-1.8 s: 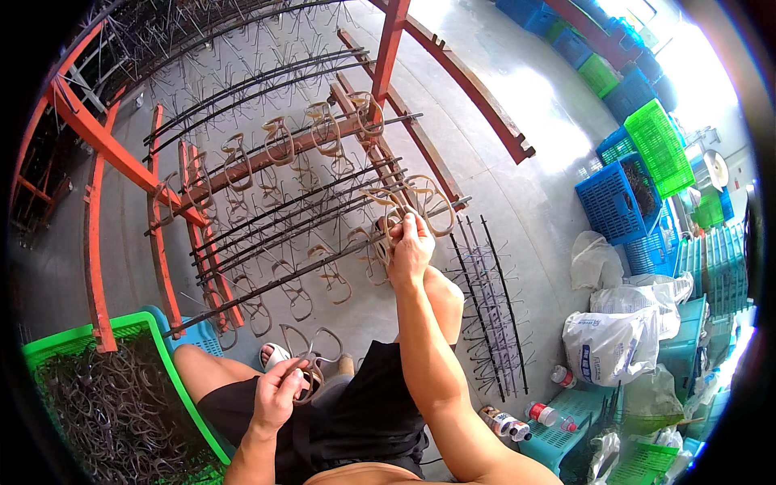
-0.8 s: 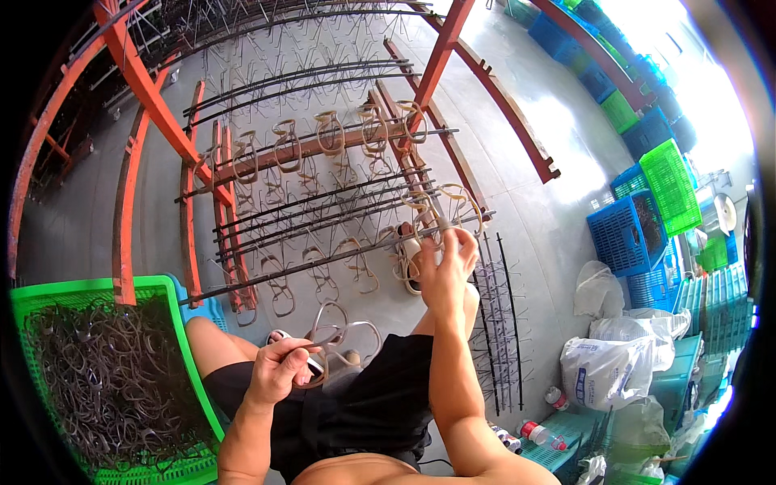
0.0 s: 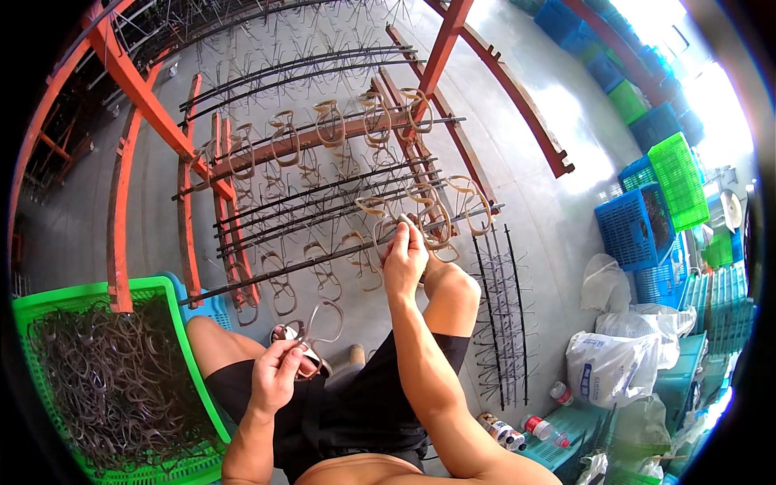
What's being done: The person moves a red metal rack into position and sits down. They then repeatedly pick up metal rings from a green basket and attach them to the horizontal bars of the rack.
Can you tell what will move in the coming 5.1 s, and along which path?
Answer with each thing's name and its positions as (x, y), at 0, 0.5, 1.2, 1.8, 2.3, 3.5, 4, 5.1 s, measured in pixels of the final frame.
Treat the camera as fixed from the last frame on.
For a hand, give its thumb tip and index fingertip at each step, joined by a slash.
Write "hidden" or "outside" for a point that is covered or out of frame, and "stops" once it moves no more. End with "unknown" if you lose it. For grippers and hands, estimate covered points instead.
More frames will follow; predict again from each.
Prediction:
brown eyeglass frame: (383, 221) (383, 218) (383, 217) (366, 225) (380, 227) stops
brown eyeglass frame: (315, 332) (321, 329) (306, 328) (321, 329) (322, 338) (333, 233) (312, 244) (328, 244)
brown eyeglass frame: hidden hidden hidden hidden hidden (243, 377) (275, 380) (297, 296)
left hand: (298, 351)/(305, 352) (302, 349)/(309, 348) (290, 350)/(298, 349) (298, 348)/(308, 345) (292, 350)/(299, 349) (242, 395)/(239, 375) (260, 388)/(260, 385) (184, 338)/(187, 329)
right hand: (403, 226)/(399, 220) (398, 225)/(387, 223) (399, 224)/(390, 224) (384, 232)/(381, 221) (392, 239)/(399, 227) (350, 246)/(345, 237) (325, 248)/(326, 237) (299, 288)/(294, 294)

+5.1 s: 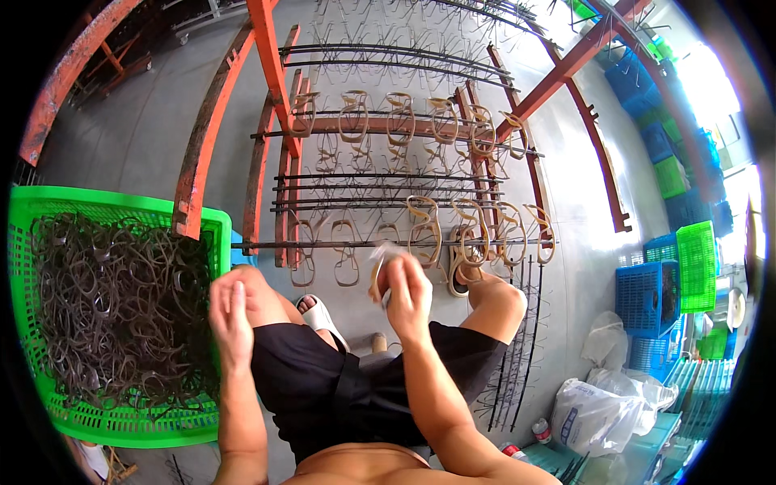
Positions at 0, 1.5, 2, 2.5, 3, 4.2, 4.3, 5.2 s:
brown eyeglass frame: (386, 272) (369, 228) (352, 232) (353, 234) (356, 235) (369, 234) stops
brown eyeglass frame: hidden (203, 296) (208, 291) (191, 294) (211, 289) (215, 341) (223, 335) (321, 223)
left hand: (236, 284)/(240, 275) (195, 303)/(205, 302) (206, 309)/(210, 307) (188, 313)/(195, 309) (203, 303)/(211, 304) (210, 337)/(214, 335) (188, 333)/(190, 316) (168, 329)/(171, 321)
right hand: (391, 265)/(382, 269) (386, 238)/(377, 237) (363, 241)/(365, 227) (367, 235)/(361, 233) (368, 233)/(367, 222) (225, 339)/(217, 324) (231, 320)/(228, 315) (327, 232)/(325, 227)

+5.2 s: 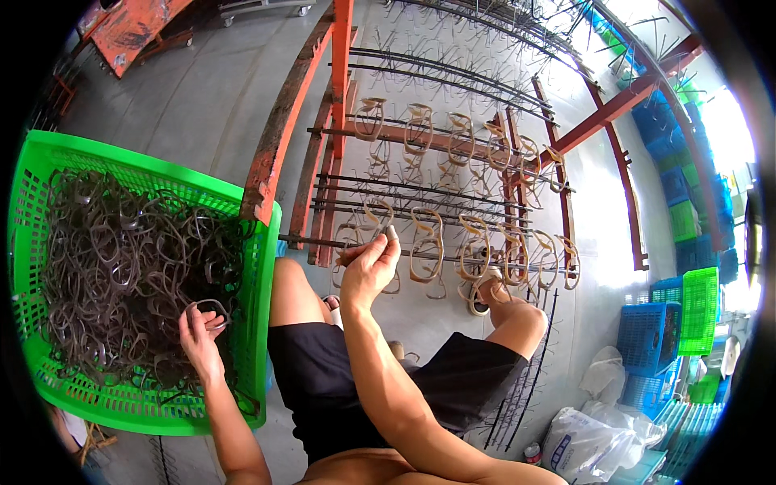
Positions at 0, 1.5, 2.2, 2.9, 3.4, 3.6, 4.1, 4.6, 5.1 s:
brown eyeglass frame: (543, 259) (543, 259) (543, 261) (629, 214) (610, 119) (587, 118) (603, 120) stops
brown eyeglass frame: (512, 253) (512, 253) (510, 255) (580, 177) (565, 97) (553, 95) (578, 99) stops
brown eyeglass frame: (474, 247) (474, 247) (464, 250) (508, 123) (496, 68) (504, 70) (538, 75) stops
brown eyeglass frame: (426, 245) (426, 245) (412, 247) (418, 137) (420, 53) (444, 52) (484, 52) stops
brown eyeglass frame: (377, 228) (374, 232) (344, 239) (356, 102) (319, 48) (368, 35) (402, 31) stops
brown eyeglass frame: (209, 318) (211, 317) (232, 275) hidden hidden hidden (377, 11) (478, 123) (390, 297)
black pronged metal rod: (436, 257) (436, 257) (443, 259) (491, 174) (477, 98) (476, 96) (491, 85) stops
purple pronged metal rod: (669, 97) (669, 97) (669, 97) (669, 97) (669, 97) (669, 97) (595, 8) (612, 160) (441, 263)
left hand: (193, 311)/(195, 303) (199, 311)/(207, 306) (311, 259)/(298, 245) (295, 107)/(296, 81) (309, 58)/(305, 45) (302, 78)/(292, 64) outside outside (327, 256)/(343, 258)
right hand: (383, 237)/(379, 232) (374, 247)/(380, 232) (566, 290)/(576, 272) (637, 280)/(644, 269) (621, 162)/(619, 156) (612, 154)/(613, 149) (682, 101)/(663, 94) (702, 310)/(698, 299) (558, 265)/(552, 262)

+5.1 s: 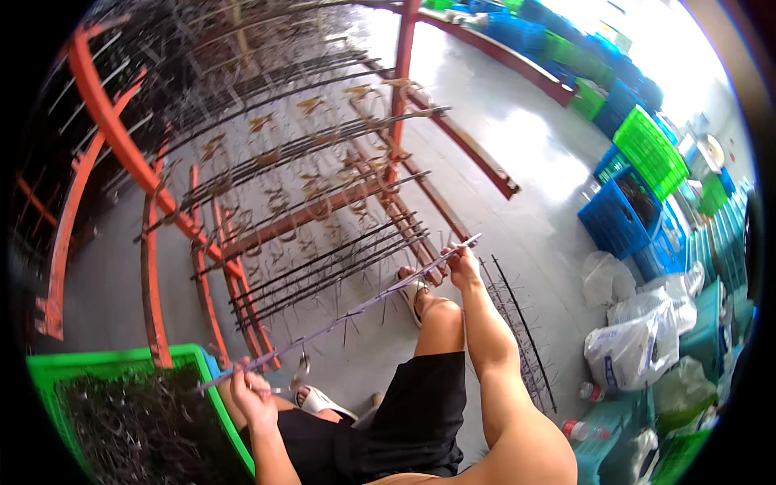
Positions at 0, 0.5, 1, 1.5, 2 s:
brown eyeglass frame: (295, 373) (288, 355) (307, 374) (309, 362) (482, 227)
left hand: (229, 369)/(242, 364) (250, 348)/(259, 345) (286, 368)/(288, 368) (326, 406)/(317, 401) (206, 422)/(194, 430)
right hand: (454, 242)/(447, 244) (473, 258)/(472, 255) (322, 373)/(320, 359) (342, 370)/(327, 360) (496, 238)/(490, 238)

